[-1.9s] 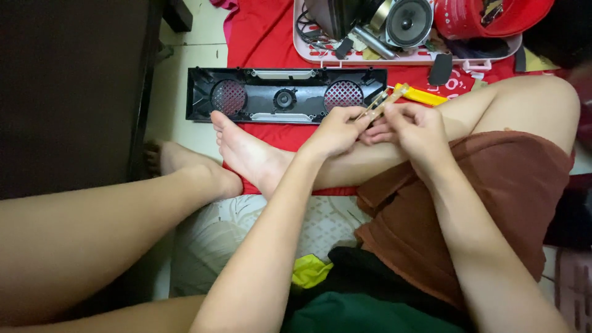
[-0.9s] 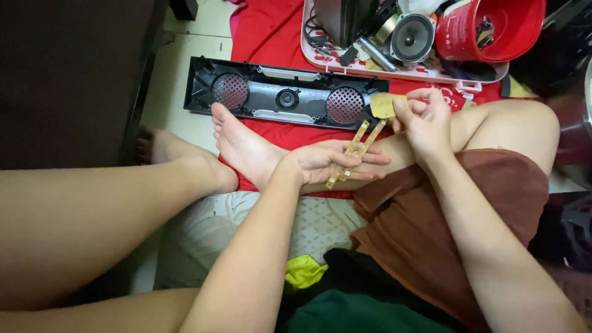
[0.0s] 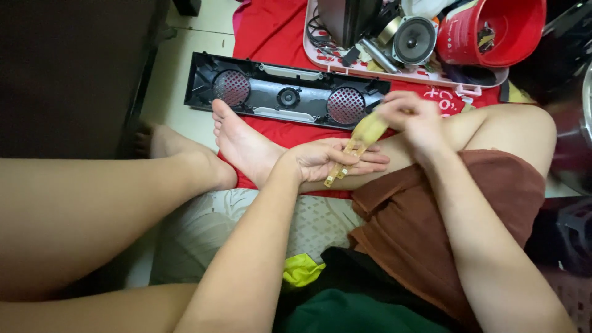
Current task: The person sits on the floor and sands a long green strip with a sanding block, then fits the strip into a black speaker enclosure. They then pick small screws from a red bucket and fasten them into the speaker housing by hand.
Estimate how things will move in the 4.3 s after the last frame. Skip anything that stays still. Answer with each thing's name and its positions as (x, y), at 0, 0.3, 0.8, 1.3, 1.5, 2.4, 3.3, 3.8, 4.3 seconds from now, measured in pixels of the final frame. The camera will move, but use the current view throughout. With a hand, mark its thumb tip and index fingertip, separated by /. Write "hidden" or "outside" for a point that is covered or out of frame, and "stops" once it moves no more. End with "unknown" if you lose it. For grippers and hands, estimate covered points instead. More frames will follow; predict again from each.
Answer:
long green circuit strip with tan back: (343, 155) (345, 155) (342, 156) (345, 153) (344, 156) (346, 153) (347, 154) (376, 154) (367, 154)
long green circuit strip with tan back: (358, 152) (361, 151) (357, 153) (361, 150) (359, 150) (362, 151) (367, 148) (383, 156) (375, 155)
yellow and black sandpaper piece: (371, 129) (380, 124) (362, 143) (376, 122) (369, 143) (385, 115) (374, 112) (404, 94) (406, 88)
left hand: (356, 162)/(378, 148) (357, 161)/(378, 148) (357, 162)/(377, 148) (357, 161)/(378, 151) (355, 161)/(376, 149) (355, 161)/(378, 149) (357, 163)/(376, 149) (381, 115)/(399, 158) (394, 136)/(400, 150)
right hand: (380, 113)/(382, 109) (385, 106)/(388, 107) (359, 129)/(362, 122) (380, 108)/(385, 108) (368, 125)/(372, 124) (394, 95)/(396, 99) (387, 94)/(389, 94) (426, 77)/(426, 82) (431, 72)/(431, 74)

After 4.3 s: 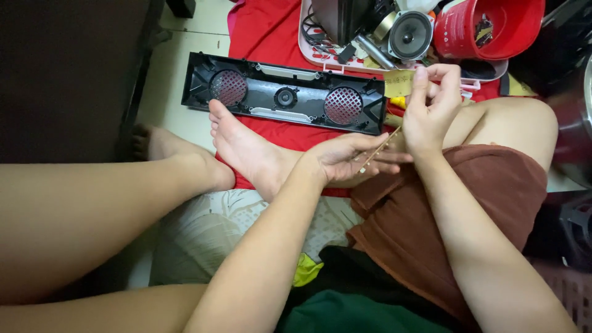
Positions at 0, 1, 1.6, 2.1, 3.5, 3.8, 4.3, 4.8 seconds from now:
long green circuit strip with tan back: (363, 151) (347, 151) (354, 139) (348, 147) (341, 147) (343, 130) (322, 106) (331, 123)
long green circuit strip with tan back: (370, 152) (355, 151) (361, 141) (355, 148) (351, 152) (347, 136) (321, 116) (339, 119)
yellow and black sandpaper piece: (400, 84) (375, 116) (390, 96) (374, 114) (360, 115) (380, 100) (366, 102) (387, 93)
left hand: (389, 133)/(395, 147) (359, 152)/(370, 148) (361, 150)/(372, 146) (359, 152)/(370, 147) (356, 155)/(370, 149) (344, 114)/(366, 123) (338, 109)/(349, 101) (338, 111)/(351, 117)
right hand: (425, 67)/(425, 69) (370, 104)/(376, 105) (393, 83)/(402, 83) (370, 102)/(378, 100) (358, 114)/(361, 110) (383, 101)/(389, 97) (366, 104)/(372, 104) (388, 92)/(395, 93)

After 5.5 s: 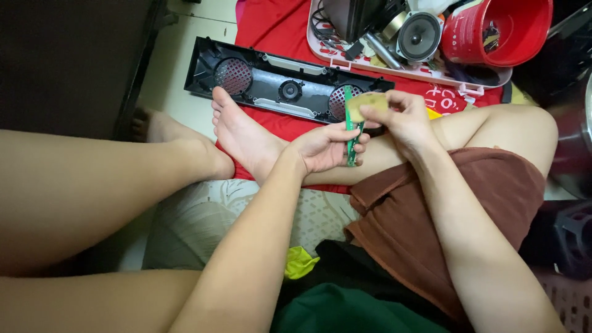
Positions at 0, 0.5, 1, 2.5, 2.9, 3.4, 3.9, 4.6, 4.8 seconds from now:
long green circuit strip with tan back: (350, 126) (348, 123) (341, 115) (352, 128) (350, 128) (351, 133) (341, 121) (349, 118) (351, 128)
long green circuit strip with tan back: (356, 139) (361, 126) (357, 123) (351, 139) (350, 138) (355, 143) (352, 128) (357, 135) (357, 139)
yellow and black sandpaper piece: (367, 106) (384, 92) (384, 85) (361, 100) (367, 99) (352, 114) (386, 88) (378, 93) (371, 98)
left hand: (359, 129)/(369, 124) (354, 119)/(370, 119) (336, 100)/(365, 114) (357, 126)/(365, 124) (353, 127)/(362, 122) (355, 135)/(364, 125) (350, 124)/(356, 110) (358, 124)/(366, 116) (359, 129)/(369, 125)
right hand: (359, 110)/(369, 104) (379, 88)/(388, 89) (381, 82)/(388, 85) (352, 101)/(359, 95) (358, 102)/(369, 90) (344, 120)/(353, 107) (380, 90)/(386, 89) (368, 92)/(380, 88) (360, 100)/(371, 94)

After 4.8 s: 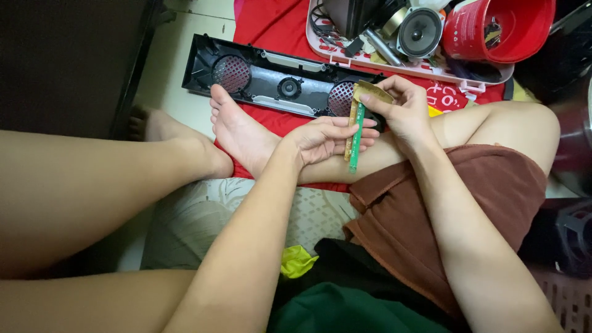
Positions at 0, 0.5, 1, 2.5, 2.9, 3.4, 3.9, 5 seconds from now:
long green circuit strip with tan back: (352, 125) (352, 128) (352, 128) (356, 116) (356, 115) (357, 109) stops
long green circuit strip with tan back: (357, 136) (357, 136) (355, 139) (359, 123) (360, 120) (361, 112) (364, 115) (367, 112)
yellow and black sandpaper piece: (372, 94) (374, 90) (377, 87) (374, 89) (374, 87) (390, 87) (383, 89) (362, 105)
right hand: (360, 96)/(371, 91) (365, 92)/(375, 89) (363, 87)/(374, 81) (367, 90)/(379, 88) (371, 91)/(378, 83) (383, 91)/(399, 79) (395, 77)/(396, 101) (370, 90)/(376, 112)

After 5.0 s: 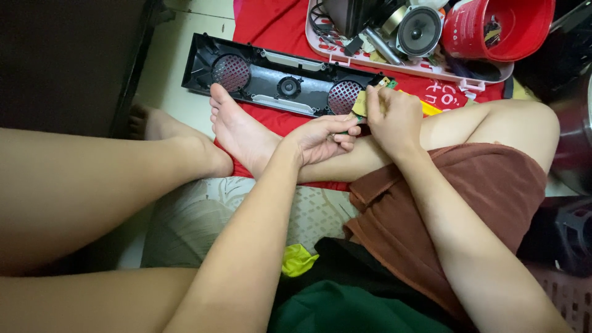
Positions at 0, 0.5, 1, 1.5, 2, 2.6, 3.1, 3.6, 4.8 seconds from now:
long green circuit strip with tan back: (360, 109) (362, 106) (361, 107) (358, 111) (358, 111) (361, 108) (356, 113) (362, 107) (330, 93)
long green circuit strip with tan back: (367, 111) (369, 109) (369, 109) (365, 113) (364, 114) (368, 110) (363, 114) (368, 111) (338, 100)
yellow and black sandpaper piece: (363, 104) (406, 80) (349, 108) (381, 89) (376, 92) (352, 107) (369, 95) (394, 84) (374, 89)
left hand: (356, 119)/(361, 120) (359, 118)/(367, 118) (352, 123)/(359, 121) (360, 119)/(362, 118) (358, 120)/(362, 119) (353, 123)/(359, 121) (358, 121)/(362, 120) (360, 123)/(373, 121) (345, 73)/(370, 66)
right hand: (370, 89)/(376, 111) (421, 65)/(417, 89) (354, 91)/(366, 118) (393, 72)/(397, 99) (384, 77)/(393, 100) (355, 92)/(368, 115) (377, 77)/(382, 103) (406, 67)/(404, 88) (386, 79)/(375, 82)

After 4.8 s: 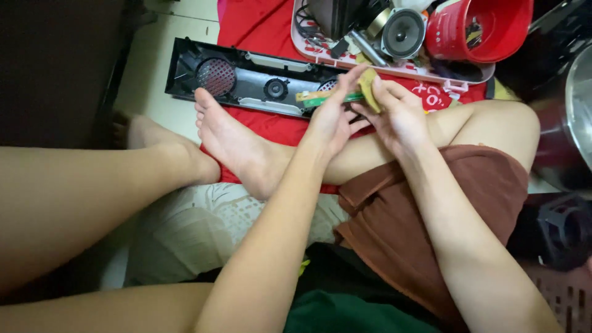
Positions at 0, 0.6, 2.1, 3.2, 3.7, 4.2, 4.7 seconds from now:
long green circuit strip with tan back: (326, 93) (304, 93) (299, 125) (307, 128) (304, 127) (323, 146) (336, 162)
long green circuit strip with tan back: (333, 100) (309, 107) (363, 57) (335, 124) (317, 121) (282, 65) (271, 100)
yellow and black sandpaper piece: (369, 89) (367, 72) (370, 45) stops
left hand: (341, 73)/(366, 66) (306, 76)/(327, 66) (317, 95)/(328, 100) (328, 97)/(327, 116) (321, 98)/(323, 116) (326, 107)/(343, 117) (344, 130)/(354, 133)
right hand: (383, 80)/(371, 82) (339, 70)/(339, 68) (383, 55)/(363, 99) (338, 117)/(333, 121) (320, 115)/(318, 107) (305, 87)/(308, 76) (283, 109)/(286, 100)

